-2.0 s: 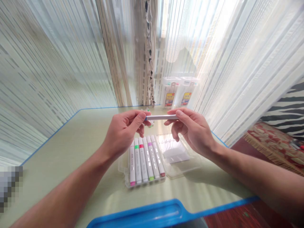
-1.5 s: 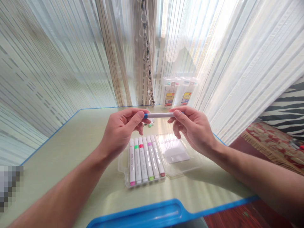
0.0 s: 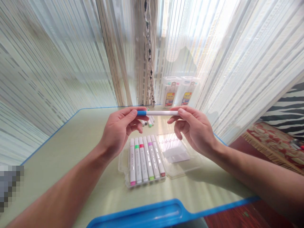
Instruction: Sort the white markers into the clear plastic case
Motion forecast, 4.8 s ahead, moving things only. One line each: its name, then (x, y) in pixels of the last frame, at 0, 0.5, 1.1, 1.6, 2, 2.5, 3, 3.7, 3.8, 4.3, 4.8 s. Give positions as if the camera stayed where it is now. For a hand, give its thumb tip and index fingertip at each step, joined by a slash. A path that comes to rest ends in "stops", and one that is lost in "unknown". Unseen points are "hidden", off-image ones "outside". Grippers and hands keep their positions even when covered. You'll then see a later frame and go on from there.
white marker with blue ends: (159, 113) (157, 118) (160, 125) (160, 115) (159, 114) (163, 119) (164, 122) (164, 122) (163, 122) (162, 119) (161, 117)
left hand: (141, 110)/(147, 111) (154, 120)/(151, 118) (159, 128)/(156, 126) (149, 116)/(151, 114) (152, 120)/(153, 112) (158, 132)/(162, 118) (159, 133)/(164, 122) (160, 124)/(163, 123) (158, 123)/(161, 122) (159, 128)/(160, 121) (152, 116)/(153, 117)
right hand: (178, 109)/(171, 112) (172, 113)/(169, 118) (165, 123)/(165, 124) (174, 109)/(171, 114) (173, 108)/(171, 114) (170, 110)/(168, 115) (168, 111)/(167, 117) (167, 112)/(167, 118) (167, 112)/(167, 119) (169, 111)/(169, 118) (171, 110)/(172, 116)

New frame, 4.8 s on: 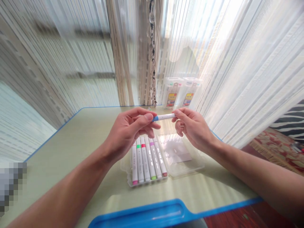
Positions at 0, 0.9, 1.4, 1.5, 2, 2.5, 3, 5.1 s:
white marker with blue ends: (163, 117) (157, 119) (158, 125) (160, 125) (163, 115) (168, 126) (167, 130) (168, 157)
left hand: (155, 116)/(156, 117) (145, 115)/(144, 117) (147, 120)/(149, 122) (148, 119)/(148, 124) (147, 114)/(146, 122) (161, 126)/(161, 120) (156, 128)/(157, 122) (161, 146)/(168, 150)
right hand: (173, 110)/(174, 117) (169, 127)/(165, 118) (170, 140)/(165, 123) (170, 139)/(167, 121) (178, 116)/(177, 116) (176, 139)/(181, 128) (172, 142)/(176, 135) (175, 171)/(174, 172)

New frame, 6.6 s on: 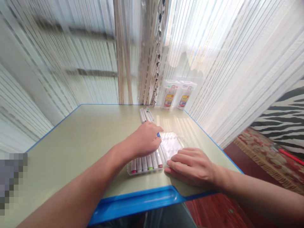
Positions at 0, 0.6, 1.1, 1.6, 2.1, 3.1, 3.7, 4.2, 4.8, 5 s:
all-white marker: hidden hidden (141, 115) (136, 114) (125, 115) (145, 111) (163, 121) (164, 122) (161, 121) (158, 118)
left hand: (157, 138)/(163, 138) (156, 135)/(163, 133) (141, 120)/(147, 119) (134, 120)/(135, 125) (122, 120)/(123, 123) (157, 116)/(158, 118) (160, 120)/(160, 119) (160, 123)/(162, 121) (161, 121)/(156, 122) (157, 118)/(154, 119)
right hand: (168, 170)/(172, 170) (167, 170)/(169, 166) (174, 161)/(170, 154) (164, 118)/(162, 117) (166, 122)/(164, 122) (162, 124)/(157, 118) (161, 123)/(165, 123) (162, 125)/(165, 124) (165, 124)/(164, 121) (168, 118)/(165, 117)

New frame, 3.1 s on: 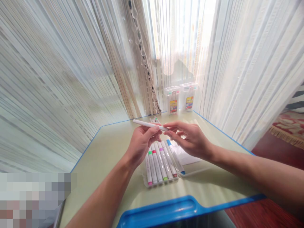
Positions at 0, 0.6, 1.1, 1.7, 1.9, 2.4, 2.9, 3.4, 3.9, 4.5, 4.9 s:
all-white marker: (150, 125) (169, 130) (169, 131) (165, 131) (163, 129) (164, 124) (162, 123) (160, 121) (164, 123) stops
left hand: (161, 127)/(163, 129) (164, 131)/(165, 129) (165, 133)/(168, 130) (165, 131)/(162, 133) (162, 129)/(159, 130) (151, 122)/(156, 123) (146, 121)/(154, 121) (146, 125)/(152, 120) (153, 124)/(156, 122) (152, 123)/(157, 122) (154, 125)/(157, 123)
right hand: (168, 134)/(162, 129) (167, 133)/(171, 131) (167, 135)/(172, 132) (169, 134)/(170, 130) (171, 127)/(170, 126) (179, 122)/(173, 122) (181, 121)/(174, 120) (177, 120)/(173, 119) (175, 122)/(172, 120) stops

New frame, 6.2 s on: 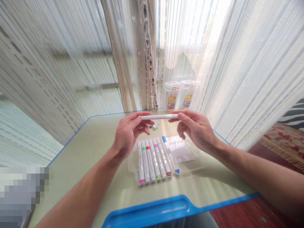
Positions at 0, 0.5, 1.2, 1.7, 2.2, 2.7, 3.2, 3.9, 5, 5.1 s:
all-white marker: (160, 117) (159, 117) (157, 128) (149, 114) (158, 131) (158, 121) (153, 117) (158, 128) (154, 116) (154, 116)
left hand: (144, 117)/(151, 115) (146, 118)/(152, 116) (163, 131)/(161, 129) (139, 110)/(145, 115) (163, 136)/(158, 135) (154, 123)/(154, 122) (142, 115)/(147, 116) (163, 131)/(158, 132) (141, 118)/(148, 117) (140, 119)/(148, 116)
right hand: (178, 113)/(172, 115) (176, 115)/(171, 115) (159, 131)/(161, 128) (157, 109)/(154, 113) (155, 132)/(156, 131) (164, 117)/(162, 122) (166, 113)/(163, 116) (159, 131)/(160, 129) (167, 111)/(163, 114) (167, 110)/(163, 113)

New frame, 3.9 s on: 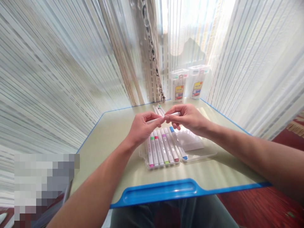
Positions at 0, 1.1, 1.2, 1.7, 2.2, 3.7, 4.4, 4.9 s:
all-white marker: (163, 118) (159, 107) (160, 107) (165, 112) (166, 117) (160, 107) (163, 118) (161, 110)
left hand: (168, 120)/(164, 122) (147, 110)/(154, 108) (146, 110)/(154, 108) (159, 115)/(160, 114) (169, 120)/(166, 121) (148, 106)/(153, 108) (168, 120)/(163, 122) (157, 113)/(156, 111)
right hand: (164, 119)/(166, 119) (172, 101)/(169, 104) (172, 100)/(169, 104) (167, 110)/(168, 112) (163, 117)/(165, 118) (172, 102)/(169, 106) (162, 120)/(166, 120) (169, 108)/(169, 110)

